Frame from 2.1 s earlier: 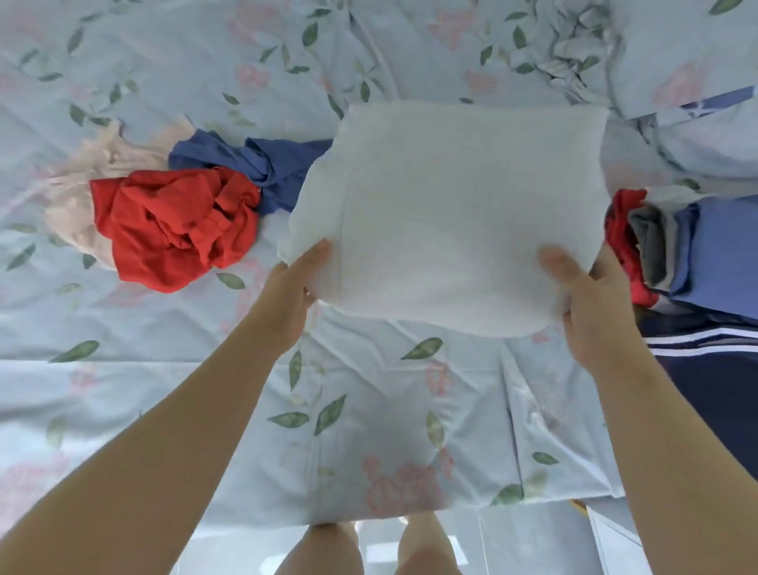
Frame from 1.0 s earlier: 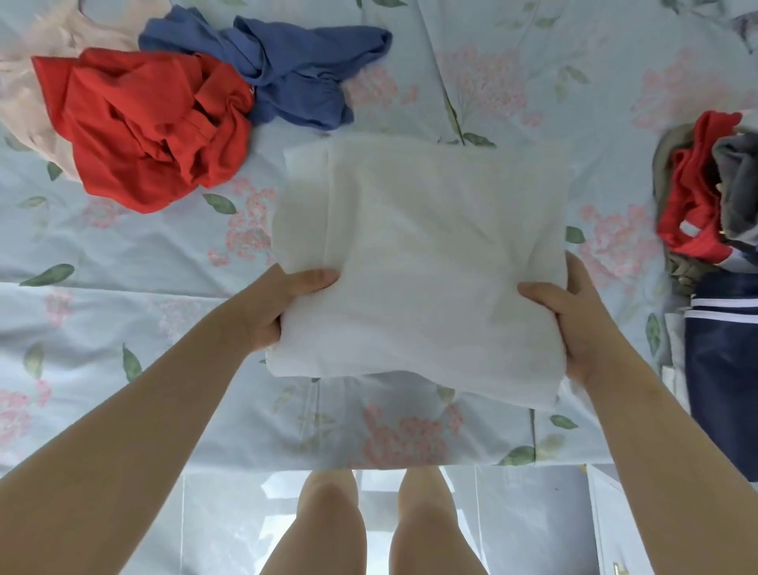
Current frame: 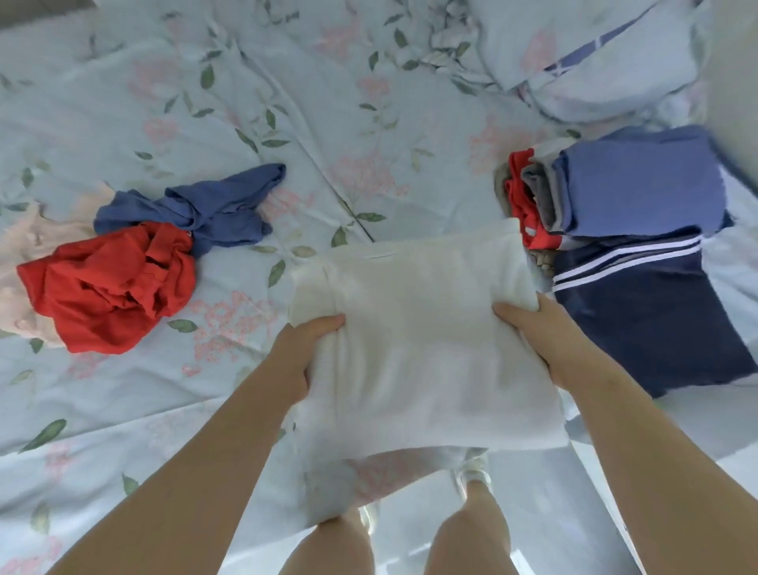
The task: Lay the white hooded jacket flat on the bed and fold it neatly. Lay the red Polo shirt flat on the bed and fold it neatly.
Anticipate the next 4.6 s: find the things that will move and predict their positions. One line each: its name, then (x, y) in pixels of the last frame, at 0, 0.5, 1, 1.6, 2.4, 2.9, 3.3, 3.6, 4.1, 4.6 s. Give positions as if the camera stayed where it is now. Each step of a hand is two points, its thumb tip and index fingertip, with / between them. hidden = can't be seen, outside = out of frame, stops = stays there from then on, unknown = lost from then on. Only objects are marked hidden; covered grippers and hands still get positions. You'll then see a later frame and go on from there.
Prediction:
white hooded jacket: (424, 344) outside outside (675, 277) hidden hidden hidden hidden hidden hidden
red polo shirt: (112, 285) (112, 285) (112, 285) (112, 285) (112, 285) (112, 285) (112, 285) (132, 285) outside outside
left hand: (349, 320)/(343, 318) (623, 277)/(597, 277) (586, 271)/(566, 261) (283, 277)/(277, 257) (47, 361)/(59, 338) (6, 363)/(19, 346) (34, 320)/(45, 287) (63, 292)/(60, 264) outside unknown
right hand: (496, 305)/(495, 293) outside (698, 246)/(685, 240) (340, 264)/(339, 244) (138, 327)/(144, 300) (77, 336)/(96, 317) (104, 315)/(119, 303) (100, 311)/(116, 297) outside outside

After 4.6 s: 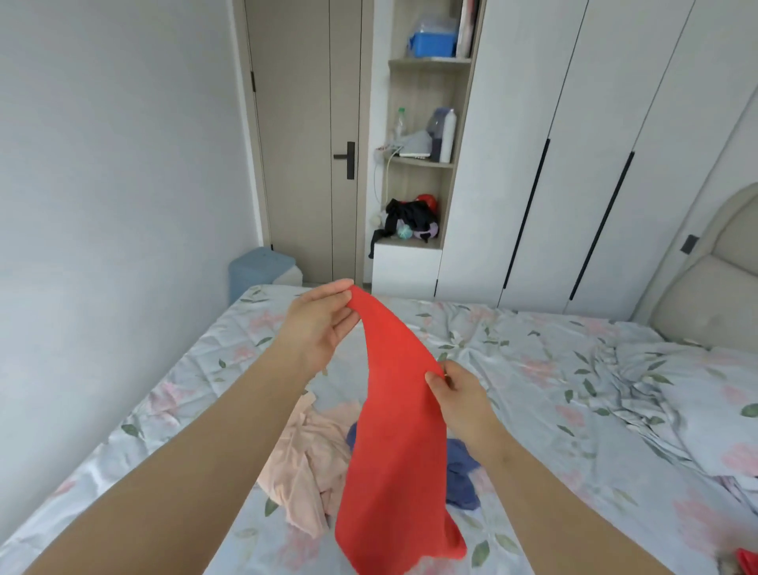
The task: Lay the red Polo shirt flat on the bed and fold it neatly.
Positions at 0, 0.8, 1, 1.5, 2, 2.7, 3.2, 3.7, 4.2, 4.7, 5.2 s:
red polo shirt: (397, 451) (398, 408) (407, 379) (439, 448) (406, 408) (426, 443) (407, 470) (415, 446) (406, 474) (432, 495) (435, 480)
left hand: (351, 295)/(358, 281) (364, 251)/(371, 264) (357, 252)/(340, 270) (414, 335)/(423, 341) (355, 273)/(346, 273) (409, 301)/(425, 318) (445, 375)/(440, 356) (408, 321)/(417, 330) (423, 378)/(425, 370) (450, 371)/(435, 358) (395, 375)/(406, 372)
right hand: (427, 370)/(428, 386) (420, 384)/(409, 394) (450, 328)/(433, 347) (451, 319)/(446, 321) (468, 318)/(464, 333) (460, 415)/(451, 394) (454, 349)/(449, 348) (464, 411)/(459, 408) (458, 374)/(451, 368) (461, 383)/(454, 390) (497, 386)/(488, 386)

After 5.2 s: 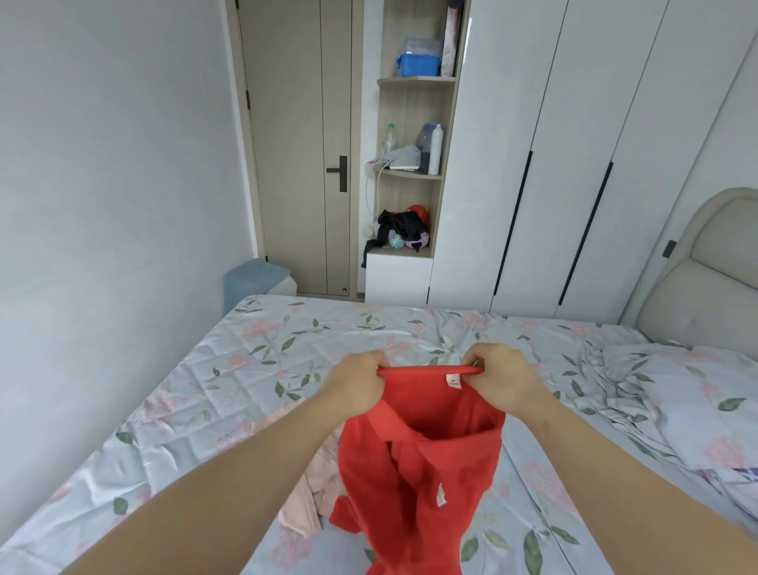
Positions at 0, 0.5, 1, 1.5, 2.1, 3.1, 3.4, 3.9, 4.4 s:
red polo shirt: (417, 468) (387, 447) (392, 478) (553, 573) outside outside outside outside outside
left hand: (377, 368)/(388, 367) (363, 340)/(355, 352) (348, 353)/(331, 367) (419, 378)/(423, 393) (641, 426)/(664, 462) (503, 462)/(508, 474) (510, 481)/(491, 453) (459, 548)/(434, 535) (419, 508)/(404, 498)
right hand: (470, 376)/(461, 375) (483, 339)/(470, 339) (483, 405)/(500, 400) (710, 448)/(712, 457) outside (689, 513)/(688, 517) (626, 502)/(638, 476) outside/(529, 565) outside/(529, 570)

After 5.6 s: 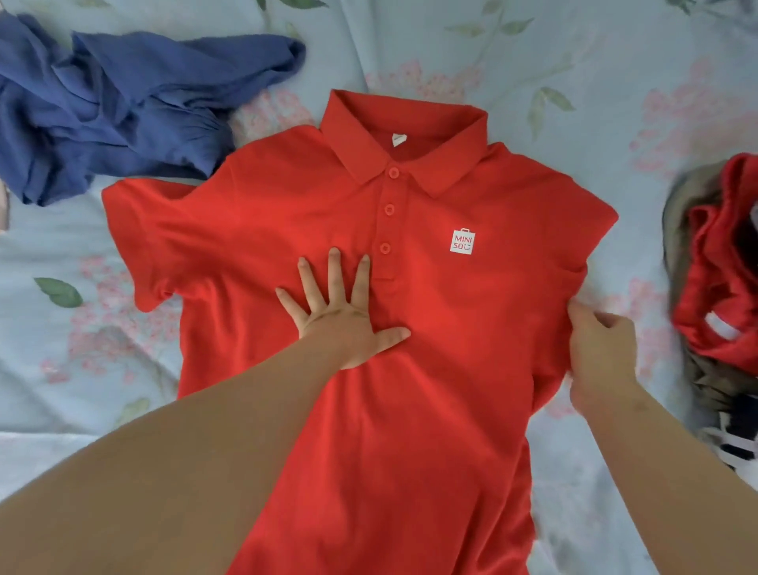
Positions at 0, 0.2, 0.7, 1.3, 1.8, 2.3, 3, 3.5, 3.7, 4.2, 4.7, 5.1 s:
red polo shirt: (379, 362) (368, 359) (361, 359) (361, 353) (367, 377) (385, 418) (376, 434) (368, 439) (351, 453) (357, 430) (357, 441) (367, 411)
left hand: (408, 324)/(359, 249) (404, 325)/(359, 252) (402, 324)/(359, 254) (403, 321)/(358, 251) (394, 435)/(377, 381) (377, 556)/(375, 460) outside/(165, 552) (193, 555)/(186, 551) outside outside outside (162, 496)/(143, 478)
right hand: (561, 295)/(567, 311) (499, 268)/(528, 233) (429, 276)/(464, 251) (573, 307)/(585, 332) (509, 454)/(522, 479) outside outside outside/(372, 569) outside/(378, 566) outside outside (319, 499)/(327, 440)

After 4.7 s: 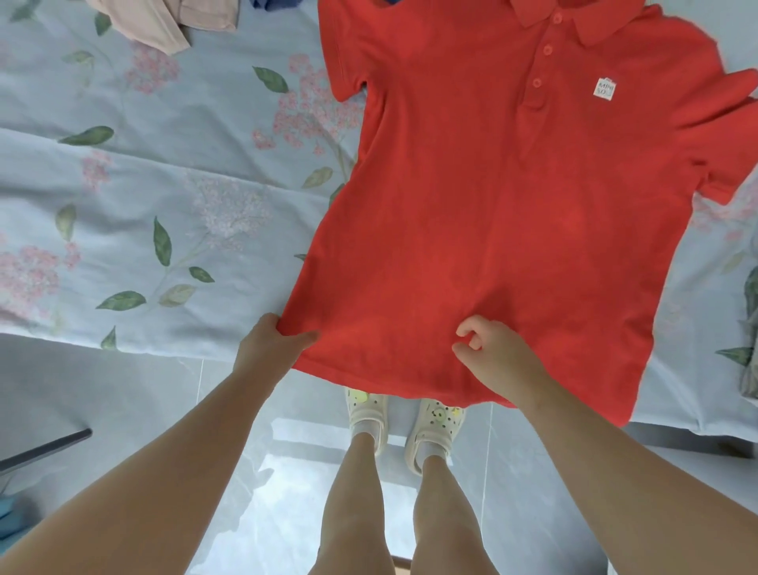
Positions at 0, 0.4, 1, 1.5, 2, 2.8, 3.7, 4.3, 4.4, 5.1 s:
red polo shirt: (503, 207) (504, 201) (499, 192) (513, 204) (498, 221) (501, 189) (493, 201) (500, 185) (509, 176) (433, 193)
left hand: (315, 331)/(293, 328) (339, 236)/(318, 232) (354, 29)/(344, 65) (485, 113)/(476, 48) (534, 131)/(510, 83) (451, 4)/(440, 28) (624, 84)/(635, 86) (637, 100)/(633, 85) (617, 79)/(631, 55) (455, 66)/(412, 46)
right hand: (455, 342)/(452, 334) (459, 257)/(464, 224) (442, 157)/(465, 120) (533, 143)/(533, 125) (712, 153)/(728, 181) (552, 120)/(578, 104) (657, 164)/(661, 168) (617, 181)/(629, 178) (592, 167)/(602, 150) (468, 217)/(475, 218)

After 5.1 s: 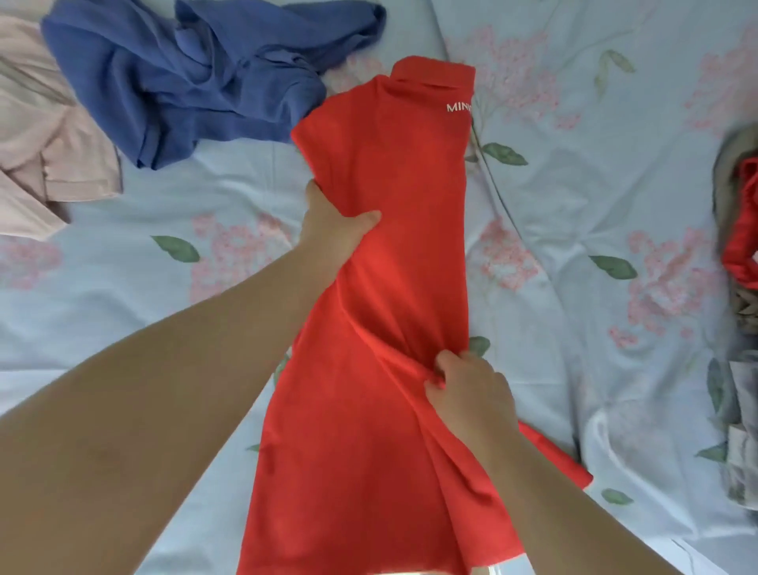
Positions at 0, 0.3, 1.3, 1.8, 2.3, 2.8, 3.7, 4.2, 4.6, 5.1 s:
red polo shirt: (385, 326) (377, 341) (363, 348) (368, 364) (367, 369) (362, 374) (378, 240) (391, 289) stops
left hand: (380, 210)/(329, 184) (340, 299)/(327, 251) (255, 510)/(260, 491) (287, 476)/(283, 445) (271, 386)/(263, 390) (299, 529)/(296, 501) (303, 216)/(262, 207) (343, 368)/(326, 333) (338, 227)/(319, 208) (323, 262)/(293, 266)
right hand: (428, 371)/(434, 366) (364, 428)/(383, 450) outside (441, 514)/(440, 525) (441, 485)/(443, 504) (431, 532)/(424, 525) (464, 240)/(500, 217) (451, 360)/(446, 330) (454, 271)/(469, 241) (467, 286)/(488, 258)

